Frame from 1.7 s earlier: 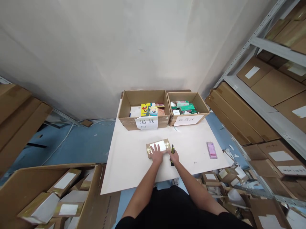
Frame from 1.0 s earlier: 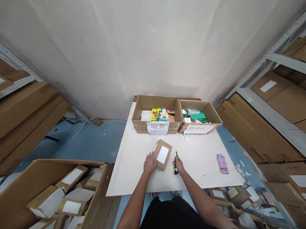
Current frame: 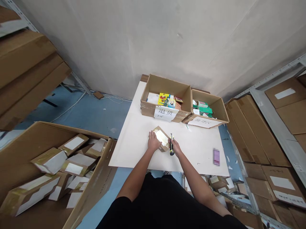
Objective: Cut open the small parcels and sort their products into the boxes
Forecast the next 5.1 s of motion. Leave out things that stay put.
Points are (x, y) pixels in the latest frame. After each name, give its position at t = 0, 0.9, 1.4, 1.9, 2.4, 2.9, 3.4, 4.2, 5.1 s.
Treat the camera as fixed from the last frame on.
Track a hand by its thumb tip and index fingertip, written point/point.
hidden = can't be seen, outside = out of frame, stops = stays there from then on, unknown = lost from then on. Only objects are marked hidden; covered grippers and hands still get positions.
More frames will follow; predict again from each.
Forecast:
small taped cardboard parcel: (161, 139) (162, 140) (162, 139) (164, 139) (165, 137) (167, 142) stops
black and yellow utility knife: (172, 145) (162, 131) (163, 135) (171, 150) (184, 157) (179, 141) (180, 139) (183, 151) (184, 154)
left hand: (161, 141)/(155, 131) (163, 141)/(159, 131) (161, 142)/(159, 131) (161, 140)/(158, 131) (161, 141)/(161, 132) (167, 147)/(165, 139) (167, 148)/(166, 139) (172, 148)/(171, 139) (172, 148)/(172, 139)
right hand: (171, 138)/(169, 141) (161, 134)/(161, 129) (162, 140)/(162, 131) (171, 155)/(168, 147) (182, 160)/(184, 153) (173, 143)/(180, 138) (175, 140)/(180, 137) (181, 143)/(182, 149) (181, 147)/(183, 154)

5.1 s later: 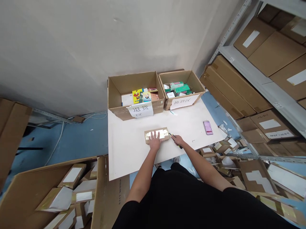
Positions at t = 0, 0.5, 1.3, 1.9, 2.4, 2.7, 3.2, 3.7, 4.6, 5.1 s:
black and yellow utility knife: (175, 140) (174, 135) (172, 128) (174, 136) (179, 140) (181, 139) (177, 130) stops
left hand: (162, 139)/(159, 132) (153, 136)/(150, 131) (159, 139)/(155, 132) (159, 137)/(156, 130) (158, 135)/(156, 130) (157, 136)/(154, 127) (158, 134)/(152, 132) (158, 135)/(156, 138) (159, 136)/(156, 139) (159, 131)/(155, 126)

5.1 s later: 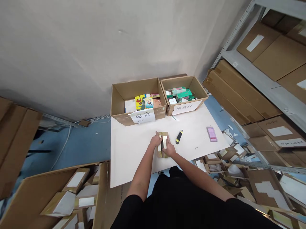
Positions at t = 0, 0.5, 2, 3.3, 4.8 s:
small taped cardboard parcel: (163, 144) (163, 144) (161, 135) (164, 131) (166, 129)
pink illustrated product packet: hidden (163, 144) (162, 138) (164, 133) (166, 131)
translucent white wrapping sleeve: hidden (163, 143) (162, 137) (164, 132) (166, 130)
left hand: (161, 137)/(157, 132) (154, 139)/(147, 135) (167, 148)/(164, 146) (166, 145)/(164, 144) (169, 143)/(167, 142)
right hand: (163, 149)/(165, 138) (172, 142)/(173, 137) (166, 140)/(163, 137) (165, 142)/(159, 133) (165, 140)/(160, 132)

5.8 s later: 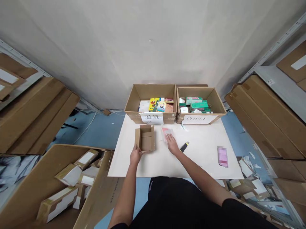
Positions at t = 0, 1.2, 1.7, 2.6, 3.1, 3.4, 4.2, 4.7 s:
small taped cardboard parcel: (146, 139) (139, 141) stops
pink illustrated product packet: (167, 135) (167, 141) (167, 140) (167, 129) (164, 123) (169, 123) (163, 121) (143, 109)
left hand: (142, 152)/(142, 152) (163, 145)/(162, 142) (165, 143)/(164, 142) (164, 139)/(163, 132) (168, 135)/(167, 129) (167, 133)/(163, 125) (159, 126)/(156, 116) (150, 124)/(151, 121)
right hand: (170, 145)/(165, 136) (172, 149)/(169, 141) (171, 151)/(167, 142) (175, 140)/(174, 135) (174, 139)/(173, 129) (178, 135)/(177, 128) (167, 124)/(167, 118) (168, 122)/(168, 119)

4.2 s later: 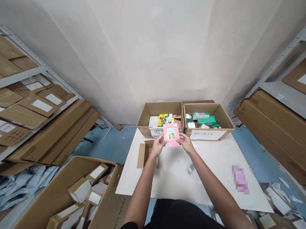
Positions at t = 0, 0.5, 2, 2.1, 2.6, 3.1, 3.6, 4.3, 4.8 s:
small taped cardboard parcel: (147, 154) (147, 154) (150, 154) (151, 155) (155, 163) (164, 160) (233, 191) hidden hidden
pink illustrated product packet: (171, 135) (153, 124) (153, 124) (153, 124) (153, 124) (153, 124) hidden hidden hidden
translucent white wrapping sleeve: hidden hidden (166, 159) (157, 151) (149, 160) (160, 158) (242, 201) hidden hidden
left hand: (167, 139)/(164, 130) (159, 138)/(160, 135) (154, 166)/(155, 160) (151, 172)/(150, 165) (152, 183)/(153, 173) (157, 176)/(161, 171) (215, 206)/(220, 204) unknown
right hand: (175, 138)/(175, 132) (177, 136)/(176, 133) (172, 161)/(173, 158) (160, 156)/(159, 154) (153, 171)/(152, 168) (167, 179)/(166, 176) (228, 224)/(228, 218) unknown

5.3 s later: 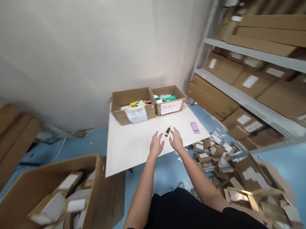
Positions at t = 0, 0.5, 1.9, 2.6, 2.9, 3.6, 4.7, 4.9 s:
small taped parcel with white label: (77, 203) (77, 203) (74, 207) (82, 202) (76, 204) (42, 196) (151, 135) (152, 135)
left hand: (162, 141)/(162, 134) (77, 185)/(71, 178) (87, 206)/(82, 211) (93, 202)/(83, 213) (75, 210)/(65, 212) (44, 210)/(37, 202) (150, 144)/(150, 138) (151, 141)/(148, 131)
right hand: (171, 137)/(169, 130) (97, 168)/(90, 162) (85, 197)/(77, 198) unknown

